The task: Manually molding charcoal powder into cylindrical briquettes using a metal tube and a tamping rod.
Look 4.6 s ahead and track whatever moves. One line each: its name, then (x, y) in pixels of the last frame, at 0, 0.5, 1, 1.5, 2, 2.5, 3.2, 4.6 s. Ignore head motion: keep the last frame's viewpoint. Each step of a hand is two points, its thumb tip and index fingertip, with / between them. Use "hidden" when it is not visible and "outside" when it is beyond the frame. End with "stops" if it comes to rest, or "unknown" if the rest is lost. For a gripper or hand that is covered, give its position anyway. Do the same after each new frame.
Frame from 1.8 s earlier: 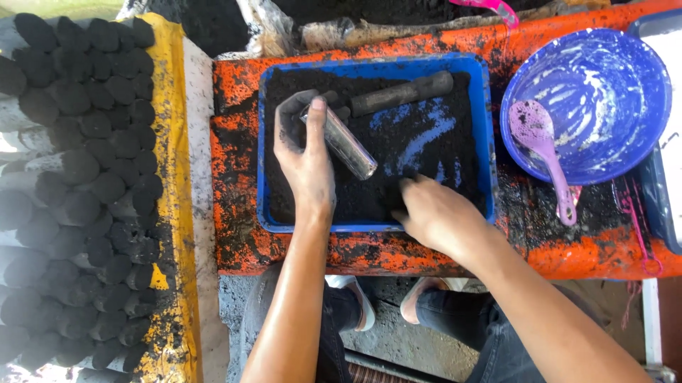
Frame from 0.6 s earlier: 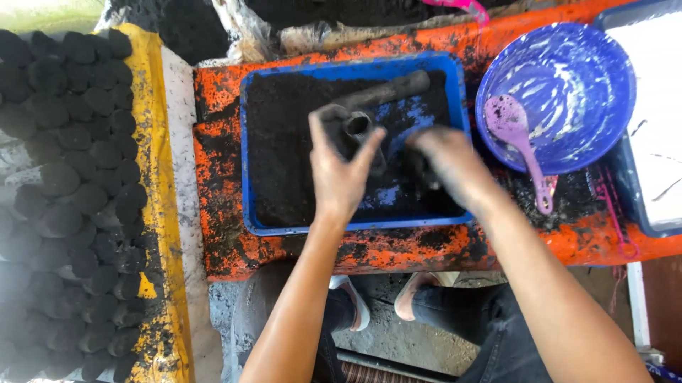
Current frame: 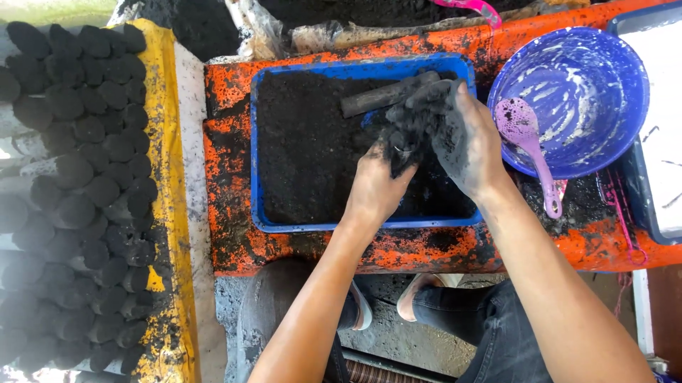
shiny metal tube: (401, 151) (395, 153) (393, 152) (396, 153) (397, 151) (397, 152) (397, 148) (384, 158)
left hand: (419, 159)/(405, 142) (417, 167)/(398, 137) (413, 164)/(391, 136) (411, 169)/(395, 136) (416, 165)/(398, 132) (416, 167)/(398, 137) (414, 157)/(391, 139) (399, 171)/(393, 144)
right hand: (452, 86)/(415, 101) (433, 201)/(437, 177) (420, 218)/(445, 197) (368, 214)/(382, 193) (359, 221)/(366, 215) (475, 94)/(455, 124) (452, 91)/(435, 83) (440, 198)/(441, 173)

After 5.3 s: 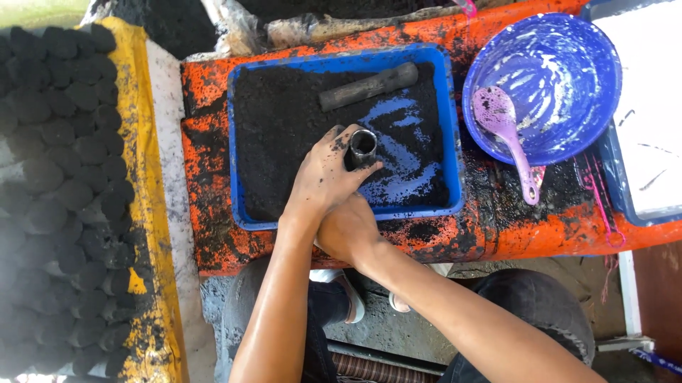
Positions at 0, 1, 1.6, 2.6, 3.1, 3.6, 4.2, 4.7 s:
right hand: (316, 222)/(328, 200) (420, 72)/(421, 61) (390, 117)/(389, 102) (335, 216)/(359, 203) (313, 224)/(330, 226) (421, 107)/(421, 136) (357, 113)/(362, 102) (405, 169)/(404, 131)

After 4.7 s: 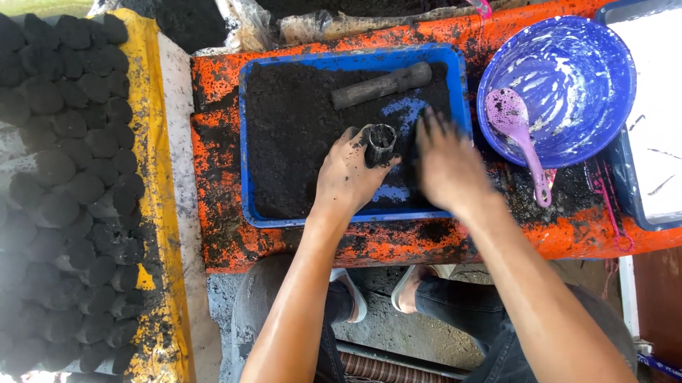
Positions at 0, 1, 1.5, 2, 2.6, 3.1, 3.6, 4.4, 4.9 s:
dark tamping rod: (382, 86) (382, 86) (382, 86) (378, 86) (448, 83) (418, 108) (415, 117) (394, 124) (385, 130)
left hand: (395, 155)/(371, 128) (399, 153)/(376, 125) (400, 157)/(378, 127) (397, 160)/(381, 133) (396, 162)/(374, 128) (392, 162)/(376, 139) stops
right hand: (419, 167)/(418, 129) (330, 230)/(345, 226) (431, 101)/(426, 100) (409, 107)/(399, 78) (445, 74)/(468, 59) (423, 104)/(445, 67) (406, 123)/(480, 106) (387, 143)/(420, 119) (376, 144)/(388, 102)

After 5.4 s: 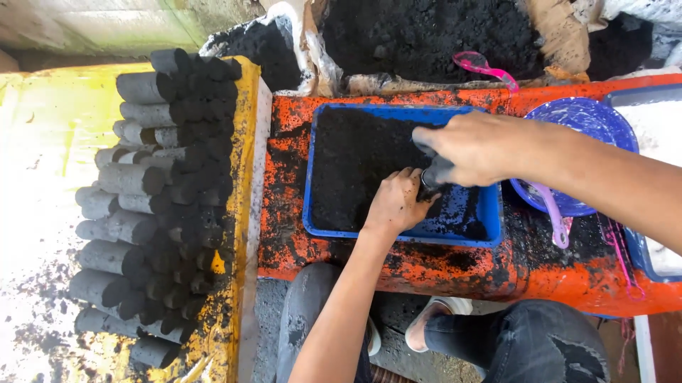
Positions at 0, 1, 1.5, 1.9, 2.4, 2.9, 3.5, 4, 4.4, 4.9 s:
shiny metal tube: (426, 185) (433, 188) (437, 208) (451, 215) (452, 221) (477, 192) (515, 188) (504, 190) (509, 195) (514, 193)
dark tamping rod: (440, 168) (462, 242) (450, 250) (459, 259) (443, 260) (486, 234) (511, 230) (501, 230) (503, 233) (509, 231)
cylindrical charcoal briquette: hidden hidden (428, 171) (445, 170) (466, 174) (450, 166) (444, 165) (309, 197) outside (88, 382)
left hand: (438, 196)/(425, 179) (422, 159)/(417, 154) (453, 181)/(449, 180) (470, 189)/(458, 198) (489, 196)/(472, 207) (466, 166)/(456, 154) (471, 173)/(446, 157) (333, 188)/(309, 151) (7, 366)/(0, 347) (111, 354)/(77, 362)
right hand: (443, 169)/(421, 141) (463, 261)/(481, 251) (444, 263)/(450, 265) (468, 240)/(448, 262) (505, 220)/(502, 221) (486, 225)/(481, 212) (516, 215)/(508, 208) (500, 218)/(496, 212) (505, 221)/(497, 213) (512, 222)/(502, 205)

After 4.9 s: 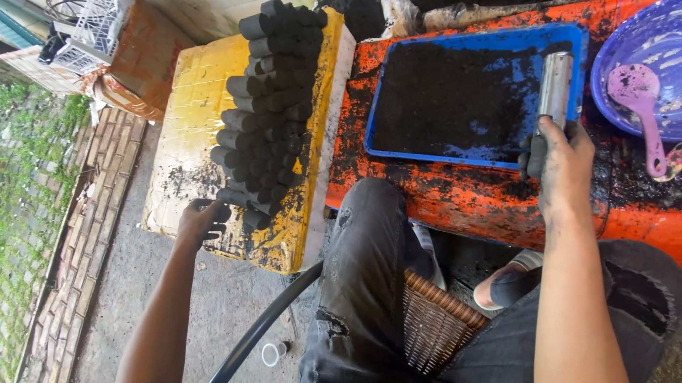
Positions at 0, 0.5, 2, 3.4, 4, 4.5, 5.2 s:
shiny metal tube: (554, 89) (553, 91) (543, 94) (481, 61) (464, 67) (495, 73) (459, 107)
dark tamping rod: (547, 133) (545, 134) (538, 137) (494, 99) (497, 110) (552, 105) (526, 133)
cylindrical charcoal briquette: (216, 213) (232, 215) (246, 212) hidden hidden hidden hidden
left hand: (227, 197)/(213, 204) (236, 207)/(231, 210) (272, 230)/(226, 207) (492, 36)/(459, 36) (480, 28)/(441, 43) (506, 111)/(540, 62) (484, 115)/(504, 105)
right hand: (543, 119)/(546, 109) (541, 118)/(542, 114) (533, 119)/(540, 119) (479, 90)/(494, 86) (494, 134)/(507, 114) (546, 120)/(562, 98) (535, 149)/(541, 138)

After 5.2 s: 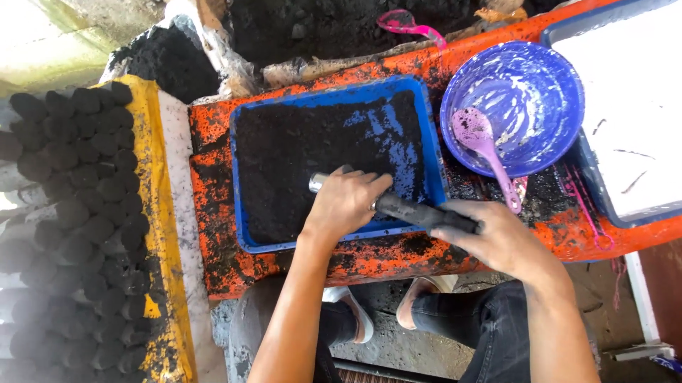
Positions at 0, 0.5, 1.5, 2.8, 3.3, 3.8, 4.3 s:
shiny metal tube: (343, 190) (332, 182) (335, 199) (324, 174) (278, 154) (233, 165) (243, 167)
dark tamping rod: (421, 215) (417, 215) (419, 195) (420, 192) (448, 151) (304, 169) (302, 167)
left hand: (371, 195)/(388, 183) (365, 178)/(381, 173) (362, 207)/(372, 194) (336, 174)/(347, 163) (275, 136)/(240, 120) (205, 137)/(184, 141) (223, 142)/(201, 138)
right hand: (437, 236)/(434, 215) (432, 220)/(432, 228) (436, 213)/(432, 193) (441, 214)/(432, 195) (462, 170)/(456, 165) (301, 204)/(320, 168) (298, 192)/(303, 158)

